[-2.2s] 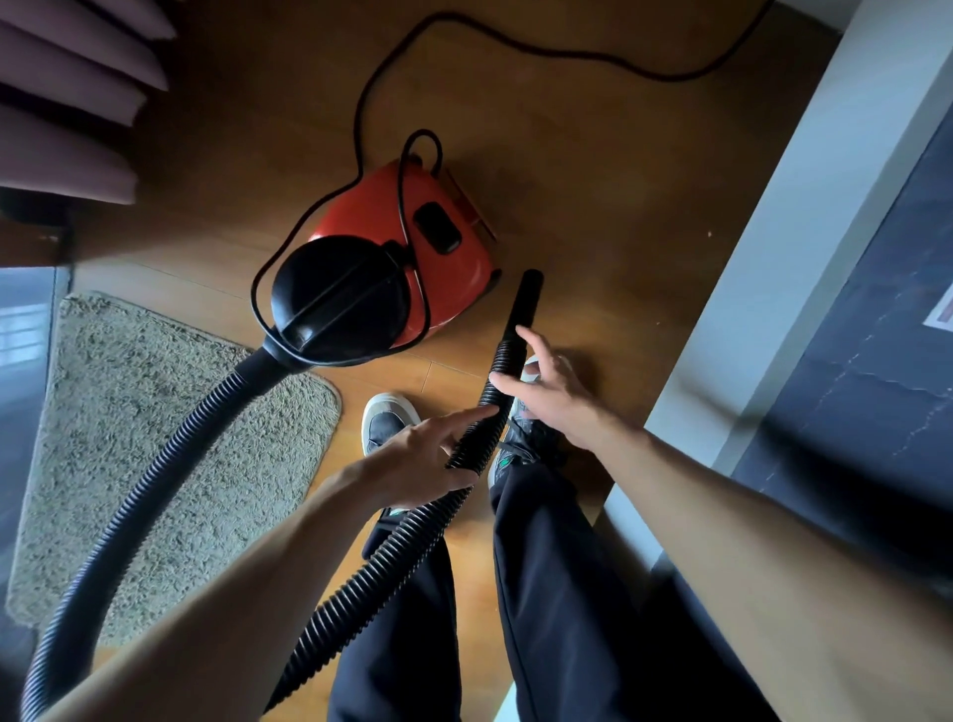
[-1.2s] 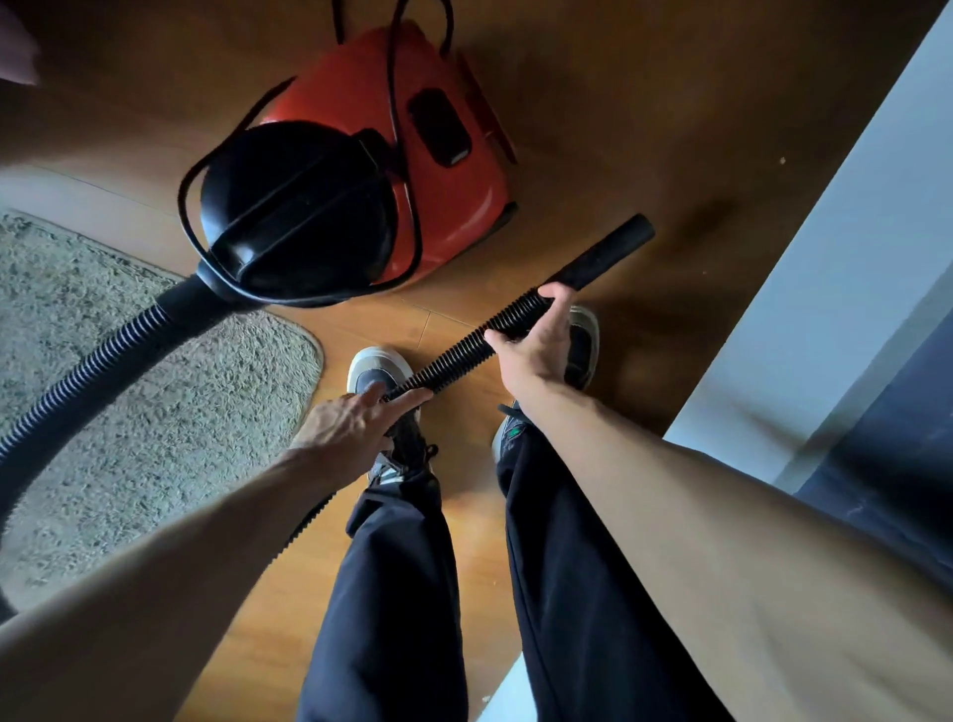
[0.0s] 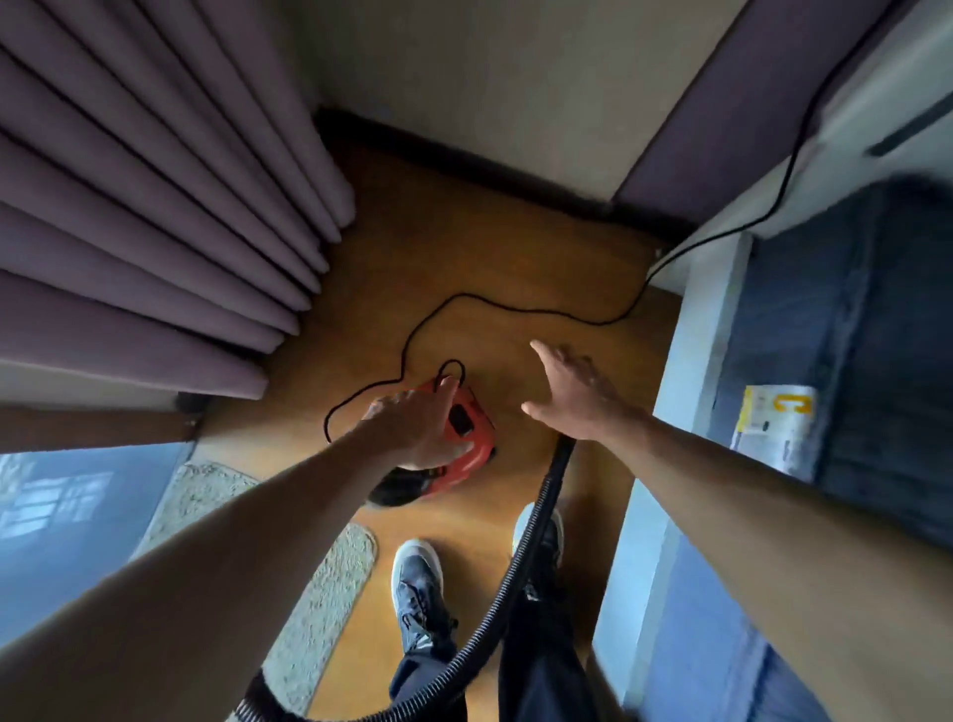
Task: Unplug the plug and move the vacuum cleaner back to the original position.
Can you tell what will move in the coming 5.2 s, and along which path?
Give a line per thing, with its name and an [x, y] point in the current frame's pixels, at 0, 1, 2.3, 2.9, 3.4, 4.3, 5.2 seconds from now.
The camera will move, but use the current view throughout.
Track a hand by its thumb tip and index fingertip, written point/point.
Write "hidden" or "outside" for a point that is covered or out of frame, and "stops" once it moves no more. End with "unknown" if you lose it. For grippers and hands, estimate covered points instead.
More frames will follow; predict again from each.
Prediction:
black power plug with cord: hidden outside outside outside outside outside [395, 7]

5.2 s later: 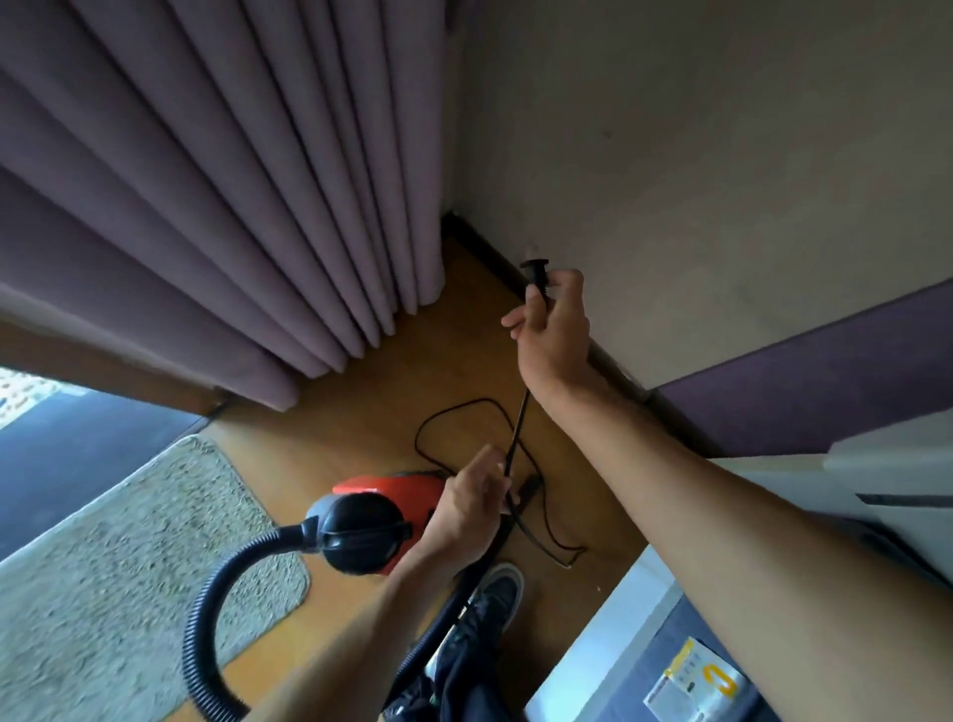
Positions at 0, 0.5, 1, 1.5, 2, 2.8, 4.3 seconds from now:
black ribbed vacuum hose: [201, 670] [201, 670] [201, 670] [201, 670] [201, 670] [201, 670] outside
black power plug with cord: [536, 272] [274, 330] [151, 383] [172, 454] [242, 525] [312, 549] [289, 574]
left hand: [497, 474]/[508, 478] [352, 533]/[348, 539] [313, 537]/[313, 534] [367, 529]/[363, 526] [409, 566]/[406, 559] [446, 541]/[443, 535] [354, 711]/outside
right hand: [535, 288]/[536, 281] [286, 347]/[286, 336] [173, 390]/[172, 382] [198, 455]/[193, 453] [261, 522]/[253, 519] [320, 546]/[317, 536] [313, 570]/[317, 554]

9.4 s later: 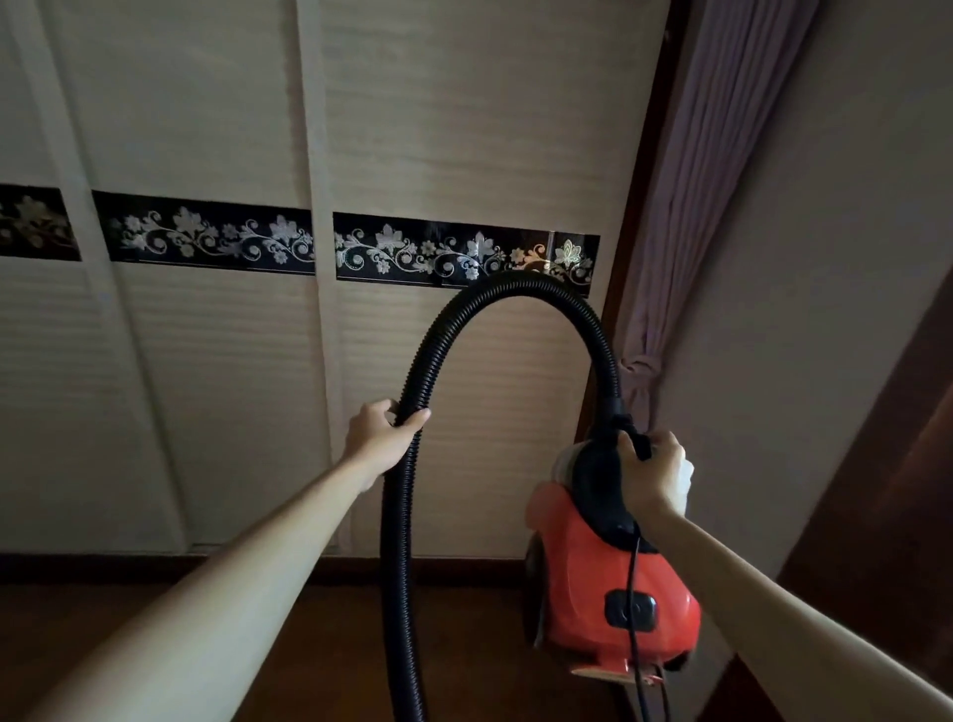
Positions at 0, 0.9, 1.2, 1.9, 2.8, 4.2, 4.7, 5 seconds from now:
red canister vacuum cleaner: [608, 558] [572, 469] [574, 466] [547, 453] [534, 550] [547, 678] stops
black ribbed vacuum hose: [412, 395] [482, 359] [496, 359] [532, 375] [561, 464] [567, 592] [568, 599] [573, 597]
black power plug with cord: [625, 427] [591, 405] [597, 409] [596, 418] [589, 542] [590, 684] [592, 690] [594, 691]
left hand: [429, 409]/[412, 423] [486, 370]/[475, 376] [501, 371]/[490, 376] [526, 384]/[525, 387] [554, 471]/[554, 472] [558, 596]/[562, 595] [561, 602]/[563, 600] [568, 599]/[571, 596]
right hand: [624, 432]/[638, 448] [590, 408]/[596, 417] [596, 413]/[601, 423] [592, 420]/[592, 431] [583, 542]/[579, 551] [583, 682]/[582, 695] [582, 688]/[582, 700] [584, 689]/[585, 703]

